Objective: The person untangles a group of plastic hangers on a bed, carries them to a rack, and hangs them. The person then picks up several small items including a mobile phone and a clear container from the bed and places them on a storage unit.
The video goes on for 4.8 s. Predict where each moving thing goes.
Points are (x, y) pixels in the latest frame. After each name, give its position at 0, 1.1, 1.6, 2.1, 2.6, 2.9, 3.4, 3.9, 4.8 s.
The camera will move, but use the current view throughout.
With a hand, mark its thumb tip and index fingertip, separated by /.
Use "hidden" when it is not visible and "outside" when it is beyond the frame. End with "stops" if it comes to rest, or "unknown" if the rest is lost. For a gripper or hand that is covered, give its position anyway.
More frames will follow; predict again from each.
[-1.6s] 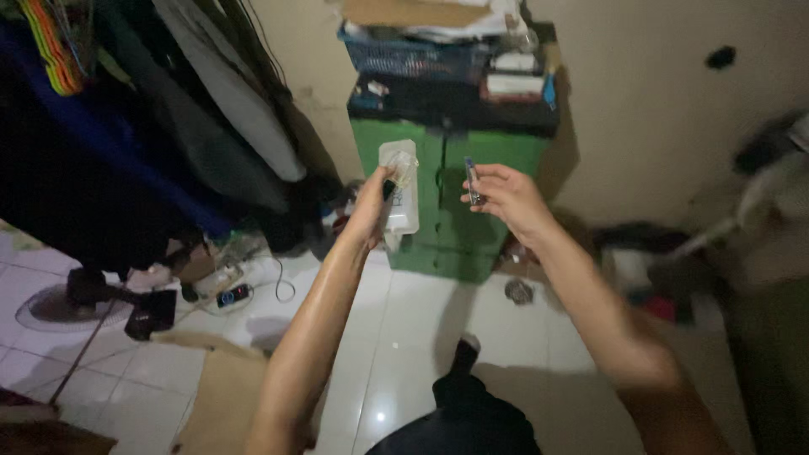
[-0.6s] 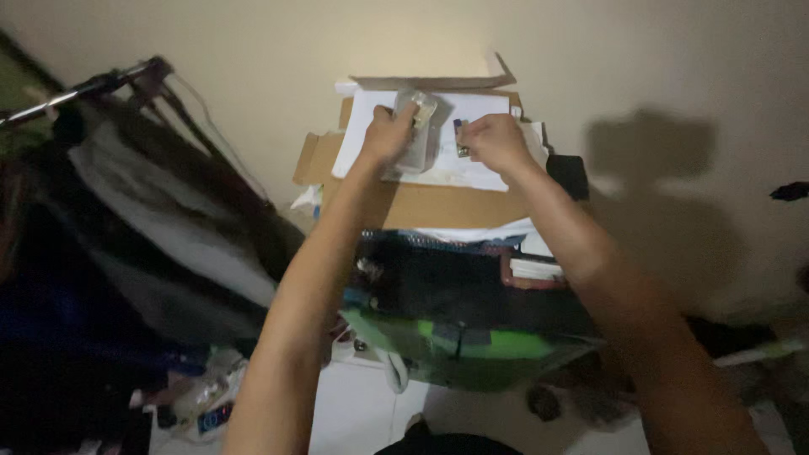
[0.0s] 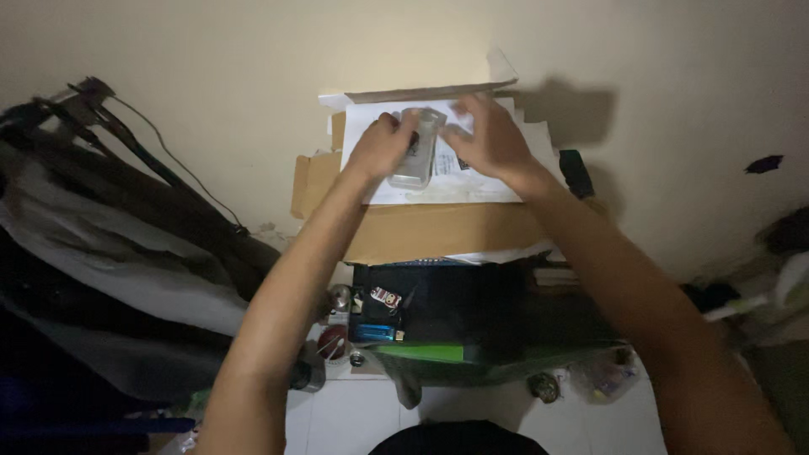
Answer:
clear plastic case: (417, 150) (412, 156) (420, 175) (420, 175) (420, 175) (420, 175) (420, 175) (420, 175) hidden
small glass perfume bottle with black cap: (416, 129) (542, 185) (578, 290) (569, 331) (601, 303) (591, 297) (625, 336) (621, 325) hidden
left hand: (410, 114)/(394, 125) (418, 185)/(388, 136) (480, 322)/(467, 299) (412, 336)/(422, 317) (446, 327)/(419, 287) (436, 329)/(444, 293) (440, 325)/(452, 292) outside outside
right hand: (441, 135)/(456, 109) (542, 203)/(534, 161) (568, 299)/(559, 272) (559, 344)/(547, 314) (600, 308)/(587, 276) (591, 303)/(588, 271) (601, 326)/(605, 299) (530, 413)/(514, 386) outside

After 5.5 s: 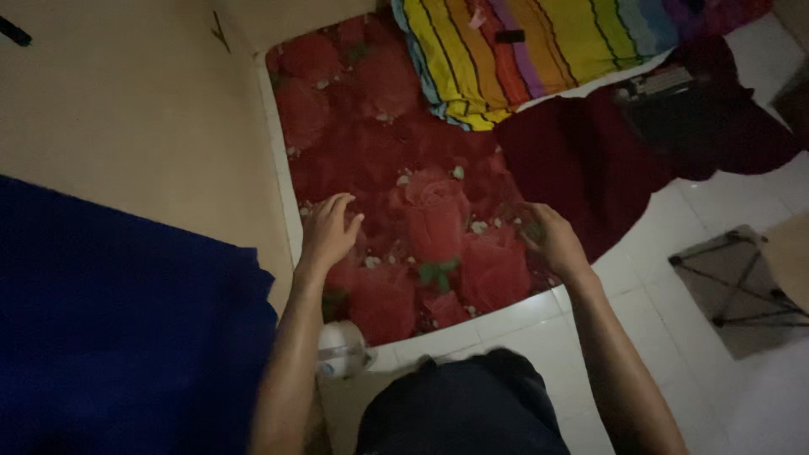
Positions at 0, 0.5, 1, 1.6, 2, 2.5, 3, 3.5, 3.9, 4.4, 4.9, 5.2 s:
black mobile phone: (509, 37) (509, 37) (509, 37) (509, 37) (509, 37) (509, 37) (509, 37) (509, 37) (509, 37) (509, 37) outside outside
pink phone stand: (478, 19) (478, 19) (478, 19) (478, 19) (478, 19) (478, 19) (478, 19) (478, 19) (478, 19) outside (544, 34) (543, 30)
left hand: (360, 215)/(350, 194) (346, 150)/(345, 147) (353, 109)/(354, 114) outside outside outside outside outside outside (523, 1)/outside (543, 27)/(556, 17) (544, 23)/(555, 18)
right hand: (517, 225)/(517, 206) (494, 149)/(497, 130) (476, 113)/(482, 104) (430, 14)/(442, 14) outside outside outside outside outside/(431, 5) (548, 31)/(559, 35) (576, 28)/(586, 40) (579, 23)/(587, 32)

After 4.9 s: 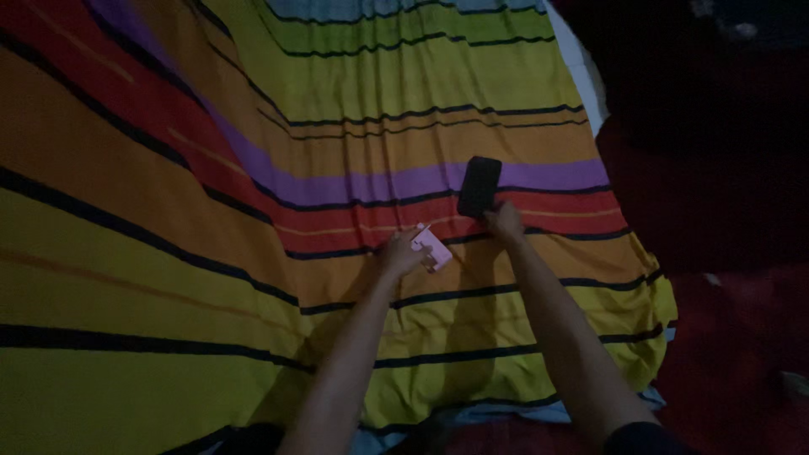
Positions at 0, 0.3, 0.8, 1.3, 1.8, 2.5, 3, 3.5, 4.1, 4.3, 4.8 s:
black mobile phone: (479, 187) (471, 182) (468, 263) outside outside outside outside outside outside outside outside
pink phone stand: (431, 248) (424, 246) (405, 274) (437, 408) (673, 376) outside outside outside outside outside outside
left hand: (430, 247)/(418, 222) (425, 243)/(412, 224) (409, 258)/(400, 251) (467, 438)/(449, 421) outside outside outside outside outside outside outside
right hand: (474, 202)/(496, 195) (468, 196)/(482, 189) (484, 271)/(482, 263) outside unknown

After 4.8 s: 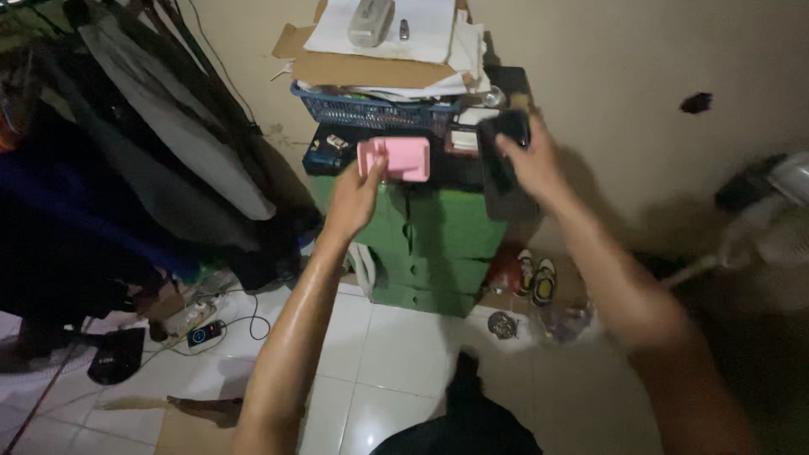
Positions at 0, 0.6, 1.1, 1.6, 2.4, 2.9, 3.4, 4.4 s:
black mobile phone: (508, 164) (433, 65) (445, 53) (429, 41) hidden hidden hidden hidden
pink phone stand: (394, 159) (326, 76) (321, 64) (262, 166) outside outside outside outside
left hand: (380, 160)/(380, 166) (303, 68)/(290, 63) (317, 49)/(284, 60) (260, 155)/(232, 153) outside outside outside outside
right hand: (499, 140)/(508, 127) (442, 46)/(456, 37) (438, 35)/(455, 31) (280, 157)/(262, 150) outside outside outside outside

